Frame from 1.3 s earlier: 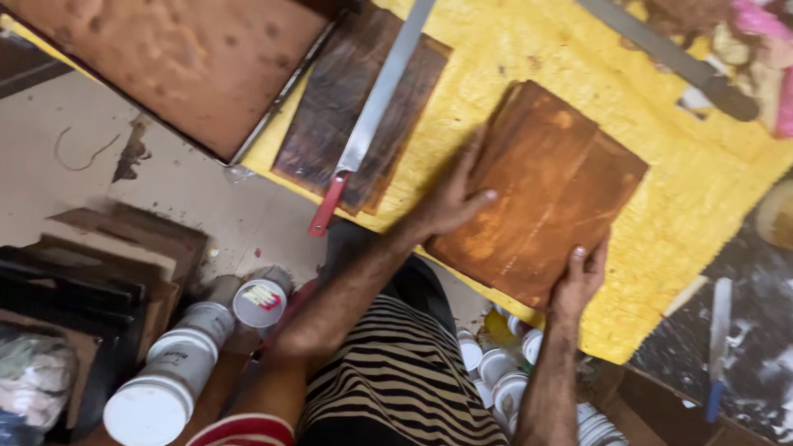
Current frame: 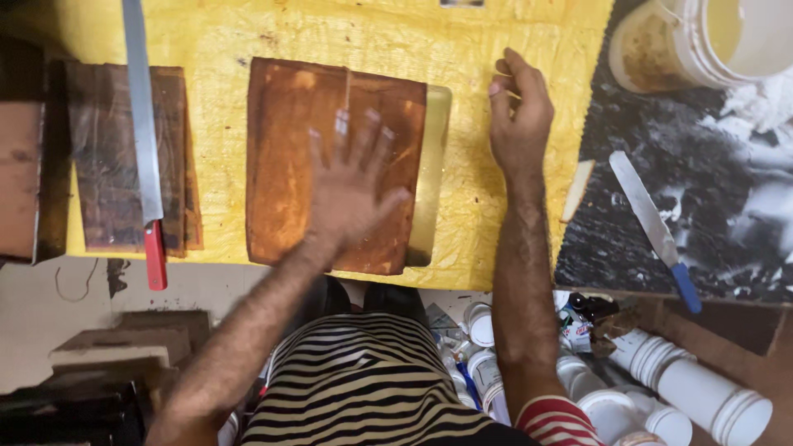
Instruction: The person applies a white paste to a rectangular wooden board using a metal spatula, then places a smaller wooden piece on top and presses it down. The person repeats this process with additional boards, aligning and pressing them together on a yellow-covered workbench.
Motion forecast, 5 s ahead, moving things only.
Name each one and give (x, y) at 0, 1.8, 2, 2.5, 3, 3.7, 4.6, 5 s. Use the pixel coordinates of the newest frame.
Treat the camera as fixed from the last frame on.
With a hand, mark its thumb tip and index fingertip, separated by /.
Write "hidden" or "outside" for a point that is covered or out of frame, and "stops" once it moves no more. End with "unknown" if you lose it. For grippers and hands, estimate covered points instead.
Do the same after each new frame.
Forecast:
stack of brown cake layers on gold board: (337, 164) (321, 191) stops
long red-handled knife: (144, 136) (430, 184) (425, 189) (425, 198) (421, 194) (420, 219) stops
left hand: (408, 192)/(386, 129) (424, 130)/(427, 99) (425, 127)/(417, 114) unknown
right hand: (494, 95)/(506, 66) (408, 286)/(417, 284) (409, 296)/(417, 296) (413, 294)/(421, 289) (410, 299)/(417, 289) (410, 309)/(422, 292) (402, 317)/(412, 301) (403, 316)/(411, 300)

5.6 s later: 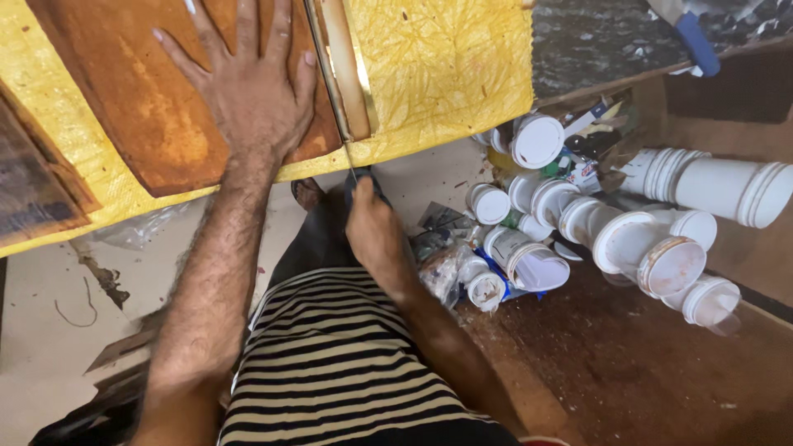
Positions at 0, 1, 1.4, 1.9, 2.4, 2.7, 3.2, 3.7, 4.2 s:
long red-handled knife: (328, 81) outside (301, 0) (319, 22) (340, 28) outside outside stops
cake edge trimmings: (344, 68) outside stops
pile of used dark baking papers: (31, 180) (31, 180) (31, 180) (31, 180) (31, 180) (31, 180) (31, 180) (31, 180) outside
left hand: (313, 55)/outside outside outside outside outside (341, 170)/(328, 83) (292, 90)/(215, 24) outside outside
right hand: (359, 199)/(365, 192) (377, 131)/(382, 95) (346, 149)/(344, 108) (355, 158)/(356, 121) (390, 167)/(394, 132) (452, 102)/(468, 66) (385, 81)/(394, 37) (254, 87)/(244, 51) (84, 100)/(57, 45)

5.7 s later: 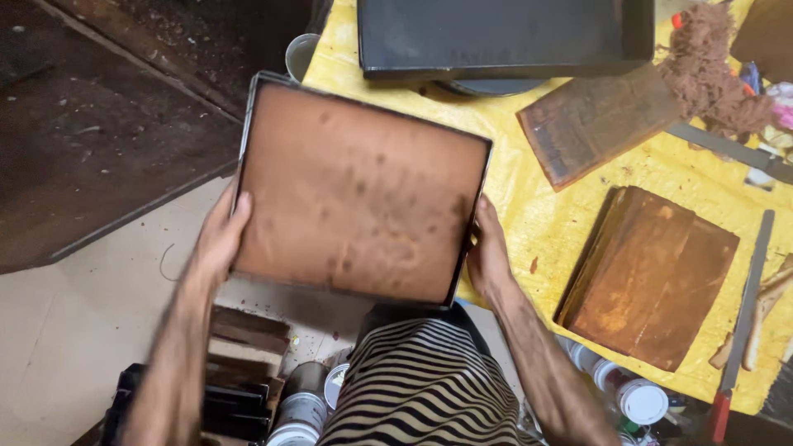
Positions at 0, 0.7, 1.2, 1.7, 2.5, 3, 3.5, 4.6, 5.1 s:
metal baking tin: (359, 192) (442, 199) (455, 179) (478, 196) (420, 183) (461, 93) (517, 72) stops
brown sheet cake: (359, 192) hidden hidden hidden hidden (507, 261) (507, 261) (490, 234) (483, 198)
dark newspaper cake liner: hidden hidden hidden hidden hidden (531, 284) (531, 284) (480, 206) (476, 190)
left hand: (247, 195)/(246, 174) (281, 199)/(313, 166) (360, 197)/(355, 184) (383, 178)/(347, 197) (234, 292)/(223, 255) (363, 57)/(362, 51) unknown
right hand: (478, 205)/(467, 192) (664, 287)/(619, 251) (553, 250)/(546, 239) (567, 239)/(576, 252) (545, 359)/(563, 298) (667, 213)/(736, 195) (562, 262)/(575, 245) (550, 261)/(559, 248) (532, 241)/(530, 237)

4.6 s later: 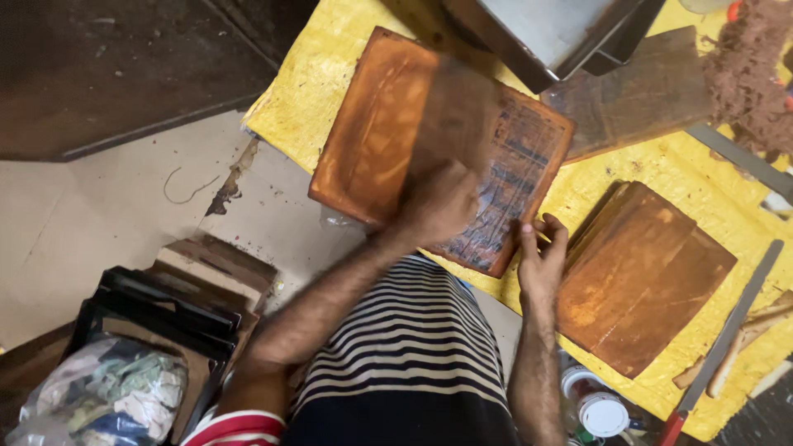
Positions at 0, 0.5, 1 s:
brown sheet cake: (440, 151) (446, 119) (435, 98)
left hand: (466, 198)/(458, 195) (385, 57)/(386, 24) (377, 10)/(382, 2)
right hand: (528, 226)/(543, 217) (515, 205)/(517, 203) (518, 204)/(521, 201)

